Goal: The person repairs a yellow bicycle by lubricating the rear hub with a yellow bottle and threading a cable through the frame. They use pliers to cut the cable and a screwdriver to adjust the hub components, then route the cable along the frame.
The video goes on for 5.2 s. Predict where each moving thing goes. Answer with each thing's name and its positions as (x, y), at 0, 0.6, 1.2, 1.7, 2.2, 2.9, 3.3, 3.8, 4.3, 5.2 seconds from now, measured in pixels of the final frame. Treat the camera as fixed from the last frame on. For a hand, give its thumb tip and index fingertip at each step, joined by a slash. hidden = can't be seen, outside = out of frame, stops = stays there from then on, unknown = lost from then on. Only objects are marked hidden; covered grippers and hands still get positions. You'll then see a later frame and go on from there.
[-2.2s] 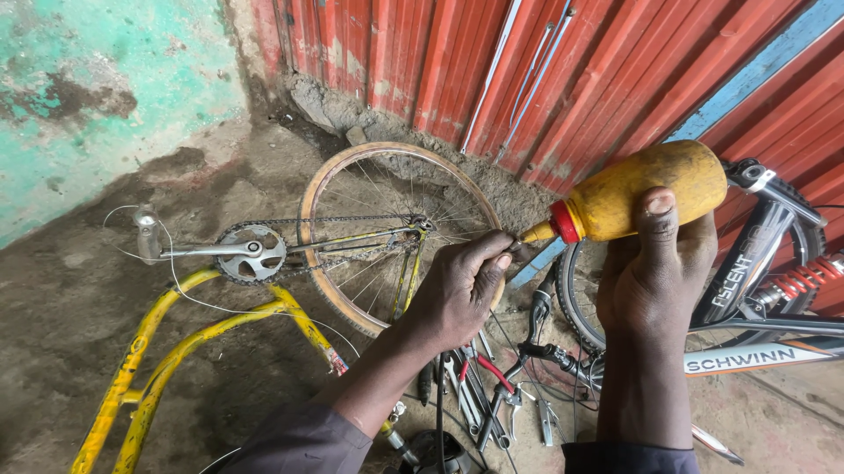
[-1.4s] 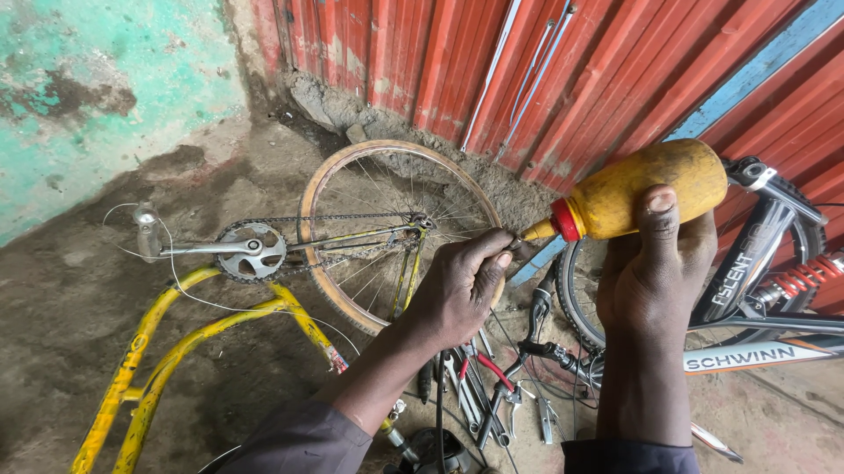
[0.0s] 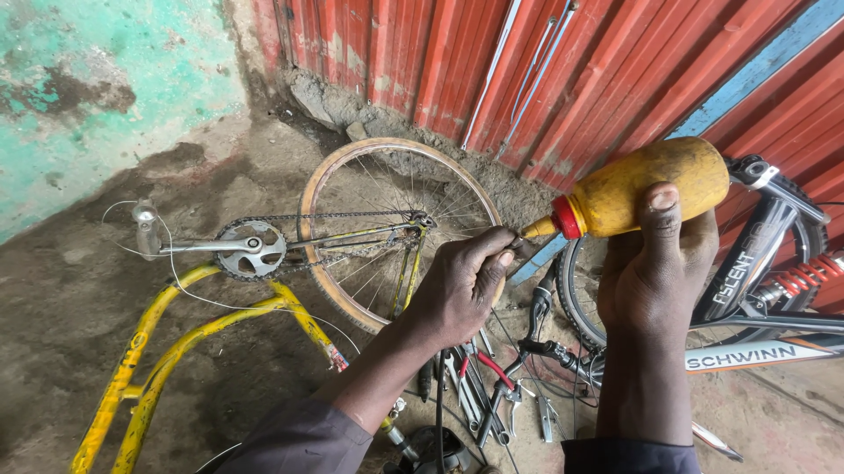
yellow squeeze bottle with red cap: (638, 190) (638, 189) (638, 189) (667, 184) (747, 274) outside (567, 469) (571, 460) stops
black cable housing: (439, 384) (439, 385) (439, 385) (431, 393) (396, 302) (534, 326) (502, 302) (498, 283) (447, 274) (399, 324)
left hand: (508, 256)/(519, 259) (508, 256)/(517, 261) (510, 255)/(519, 262) (418, 191)/(413, 189) (361, 162)/(370, 152) (489, 244)/(490, 235) (457, 250)/(456, 261) (465, 196)/(469, 192) (416, 202)/(434, 202) (359, 289)/(354, 288)
right hand: (671, 194)/(659, 168) (668, 193)/(662, 166) (669, 194)/(658, 169) (715, 192)/(682, 173) (794, 305)/(752, 277) outside (551, 471)/(579, 469) (523, 459)/(522, 459) (469, 248)/(463, 255) (403, 272)/(398, 287)

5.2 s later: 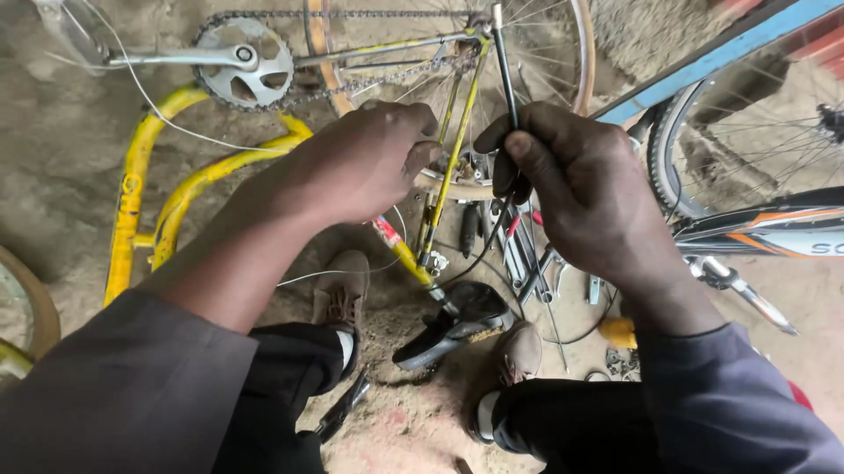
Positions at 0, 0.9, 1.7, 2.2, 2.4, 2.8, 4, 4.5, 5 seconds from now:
black cable housing: (496, 230) (464, 263) (456, 287) (448, 263) (453, 259) (467, 259) (452, 263) (449, 250) (479, 255)
left hand: (423, 157)/(415, 154) (372, 172)/(376, 174) (381, 186)/(376, 179) (349, 183)/(352, 181) (342, 190)/(349, 186) (345, 181)/(350, 178) (411, 180)/(406, 182) (505, 150)/(517, 130) (515, 107)/(499, 130)
right hand: (513, 143)/(500, 170) (472, 218)/(469, 236) (479, 226)/(474, 233) (509, 209)/(492, 210) (513, 203)/(497, 202) (525, 193)/(507, 196) (500, 201)/(480, 210) (468, 184)/(457, 213) (478, 167)/(469, 198)

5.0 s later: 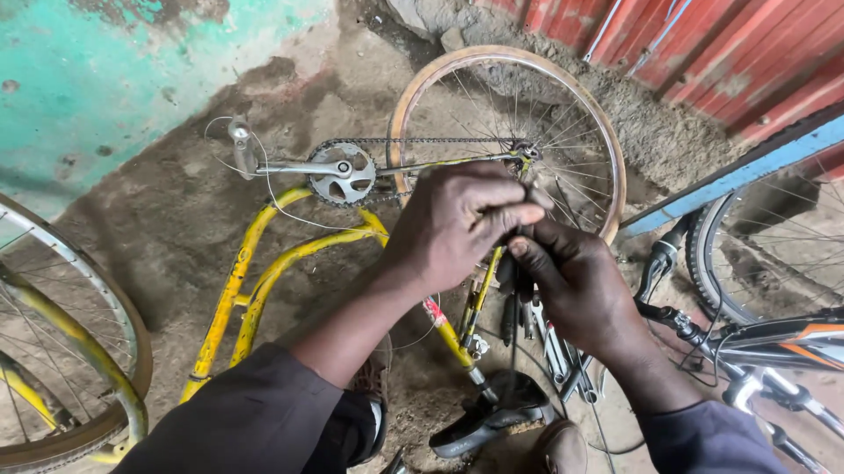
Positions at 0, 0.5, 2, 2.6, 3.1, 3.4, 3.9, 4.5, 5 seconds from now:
black cable housing: (514, 309) (541, 304) (576, 248) (543, 236) (266, 215) outside outside (418, 80) (594, 294)
thin silver inner cable: (316, 224) (316, 224) (316, 224) (316, 224) (316, 224) (316, 224) (266, 170) (609, 68) (842, 119)
left hand: (537, 208)/(527, 222) (570, 225)/(580, 209) (572, 208)/(605, 189) (541, 174)/(563, 183) (63, 21)/outside outside outside (442, 78)/(452, 85) (672, 203)/(692, 213)
right hand: (513, 246)/(507, 268) (552, 246)/(538, 250) (578, 244)/(576, 240) (550, 246)/(548, 241) (470, 240)/(466, 232) (429, 252)/(434, 235) (287, 204)/(272, 189) (599, 163)/(573, 171) outside

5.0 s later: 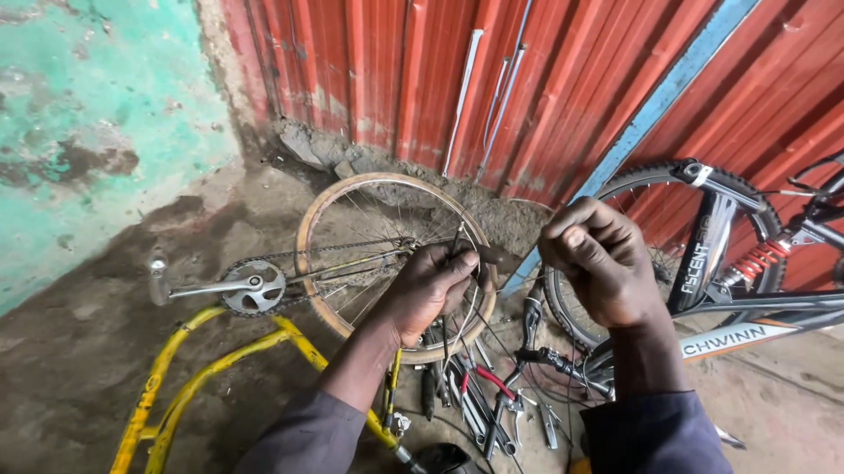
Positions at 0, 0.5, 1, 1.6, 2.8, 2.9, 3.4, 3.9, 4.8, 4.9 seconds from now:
black cable housing: (444, 329) (437, 317) (490, 338) (498, 341) (508, 345) (510, 345) (492, 333) (466, 286) (428, 255) (427, 254)
thin silver inner cable: (508, 200) (557, 216) (547, 255) (551, 273) (555, 298) (557, 298) (543, 283) (517, 231) (552, 239) (527, 237)
red-handled pliers: (491, 379) (491, 379) (491, 379) (491, 379) (491, 379) (491, 379) (491, 379) (480, 364) (603, 302) (574, 307)
left hand: (471, 257)/(487, 261) (473, 261)/(483, 255) (496, 275)/(490, 282) (522, 289)/(520, 277) (524, 290)/(529, 299) (528, 293)/(533, 301) (492, 289)/(499, 287) (455, 280)/(455, 277) (447, 251)/(436, 249) (444, 249)/(431, 246)
right hand: (568, 230)/(549, 228) (656, 222)/(645, 223) (567, 255)/(554, 250) (548, 262)/(546, 262) (540, 287)/(540, 290) (541, 287)/(542, 291) (549, 265)/(534, 267) (491, 373)/(489, 368) (592, 306)/(564, 299) (556, 321)/(536, 307)

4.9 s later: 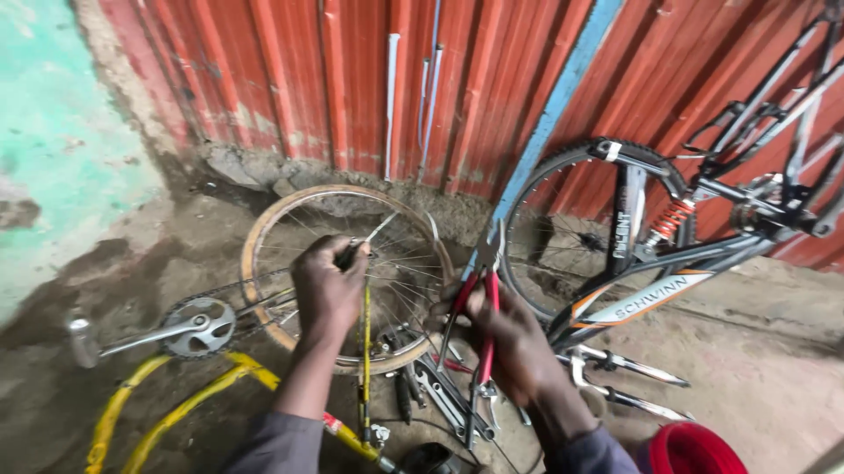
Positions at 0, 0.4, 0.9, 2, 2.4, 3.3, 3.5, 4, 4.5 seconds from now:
black cable housing: (347, 257) (334, 266) (337, 272) (336, 280) (339, 272) (359, 279) (374, 293) (384, 307) (378, 298)
thin silver inner cable: (388, 220) (385, 218) (388, 237) (385, 254) (396, 248) (410, 263) (419, 269) (422, 286) (426, 273)
red-handled pliers: (485, 283) (381, 321) (381, 292) (377, 290) (381, 290) (388, 297) (398, 303) (400, 315) (403, 307)
left hand: (363, 249)/(351, 249) (344, 258)/(344, 249) (349, 271)/(352, 259) (345, 278)/(354, 275) (344, 275)/(348, 271) (383, 276)/(364, 281) (394, 287)/(375, 290) (403, 298)/(383, 291) (399, 298)/(378, 288)
right hand: (475, 300)/(458, 290) (379, 354)/(377, 335) (376, 330)/(369, 309) (369, 315)/(371, 319) (374, 311)/(381, 325) (377, 317)/(388, 325) (392, 323)/(399, 329) (396, 336)/(402, 344) (390, 330)/(400, 341)

